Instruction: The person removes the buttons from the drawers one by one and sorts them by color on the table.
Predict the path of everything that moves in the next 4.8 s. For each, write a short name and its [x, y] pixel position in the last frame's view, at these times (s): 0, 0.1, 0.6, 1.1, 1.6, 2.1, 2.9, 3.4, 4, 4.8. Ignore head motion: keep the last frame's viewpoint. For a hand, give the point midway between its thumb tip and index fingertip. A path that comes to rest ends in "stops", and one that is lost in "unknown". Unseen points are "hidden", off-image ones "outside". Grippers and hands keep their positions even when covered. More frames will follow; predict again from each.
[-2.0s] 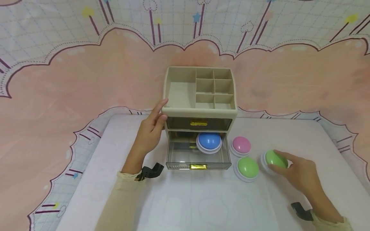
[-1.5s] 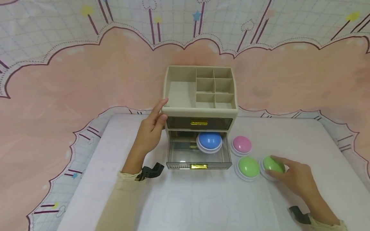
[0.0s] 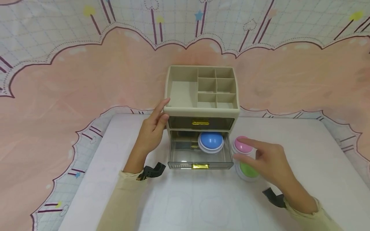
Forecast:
blue round button: [211, 142] [211, 142] [211, 142] [210, 142] [209, 144] [209, 146] [225, 145] [254, 156] [256, 187] [259, 197]
right hand: [232, 149] [227, 147] [209, 144] [204, 143] [201, 145] [202, 146] [219, 144] [248, 156] [248, 187] [249, 198]

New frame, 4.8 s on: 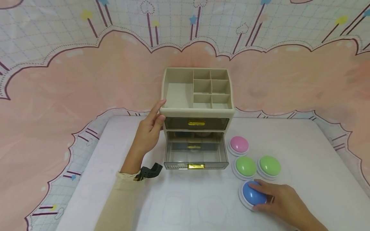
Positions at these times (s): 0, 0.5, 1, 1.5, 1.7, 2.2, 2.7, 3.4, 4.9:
translucent drawer with gold handle: [196, 155] [196, 155] [196, 155] [196, 155] [196, 155] [196, 154] [195, 147] [195, 143] [195, 140]
right hand: [245, 196] [245, 197] [247, 189] [225, 170] [218, 167] [215, 162] [215, 151] [213, 147] [191, 145]

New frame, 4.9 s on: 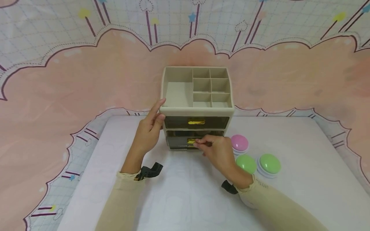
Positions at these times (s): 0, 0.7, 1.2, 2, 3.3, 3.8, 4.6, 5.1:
translucent drawer with gold handle: [194, 146] [194, 146] [194, 146] [193, 145] [194, 159] stops
right hand: [191, 144] [191, 137] [194, 142] [188, 146] [191, 170] [191, 177] [178, 154] [174, 155]

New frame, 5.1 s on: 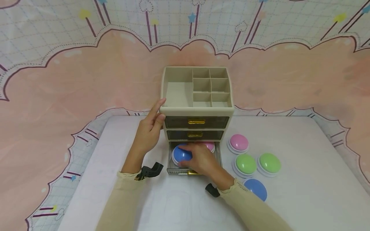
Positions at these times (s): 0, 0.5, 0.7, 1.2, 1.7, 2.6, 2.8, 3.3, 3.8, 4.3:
blue round button: [183, 155] [183, 155] [183, 155] [194, 155] [227, 153] [277, 174] [282, 182] [282, 189] stops
right hand: [174, 155] [173, 154] [173, 154] [184, 153] [220, 152] [270, 174] [275, 182] [274, 190] stops

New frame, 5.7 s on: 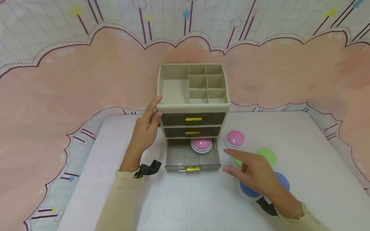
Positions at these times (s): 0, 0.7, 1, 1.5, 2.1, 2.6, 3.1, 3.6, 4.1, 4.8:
pink round button: [202, 145] [200, 145] [199, 145] [198, 150] [199, 151] [202, 150] [218, 150] [237, 145] [253, 135] [259, 132]
right hand: [220, 160] [192, 149] [191, 146] [191, 153] [191, 151] [194, 150] [212, 151] [231, 144] [246, 132] [253, 130]

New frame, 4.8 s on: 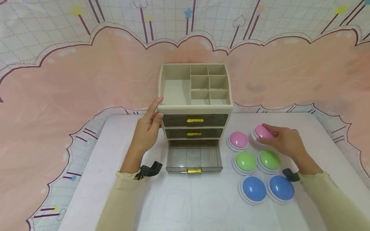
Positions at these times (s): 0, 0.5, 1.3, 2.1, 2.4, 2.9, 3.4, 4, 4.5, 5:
right hand: [256, 132] [252, 136] [253, 138] [243, 134] [227, 147] [211, 167] [210, 166] [209, 155] [196, 162] [190, 160]

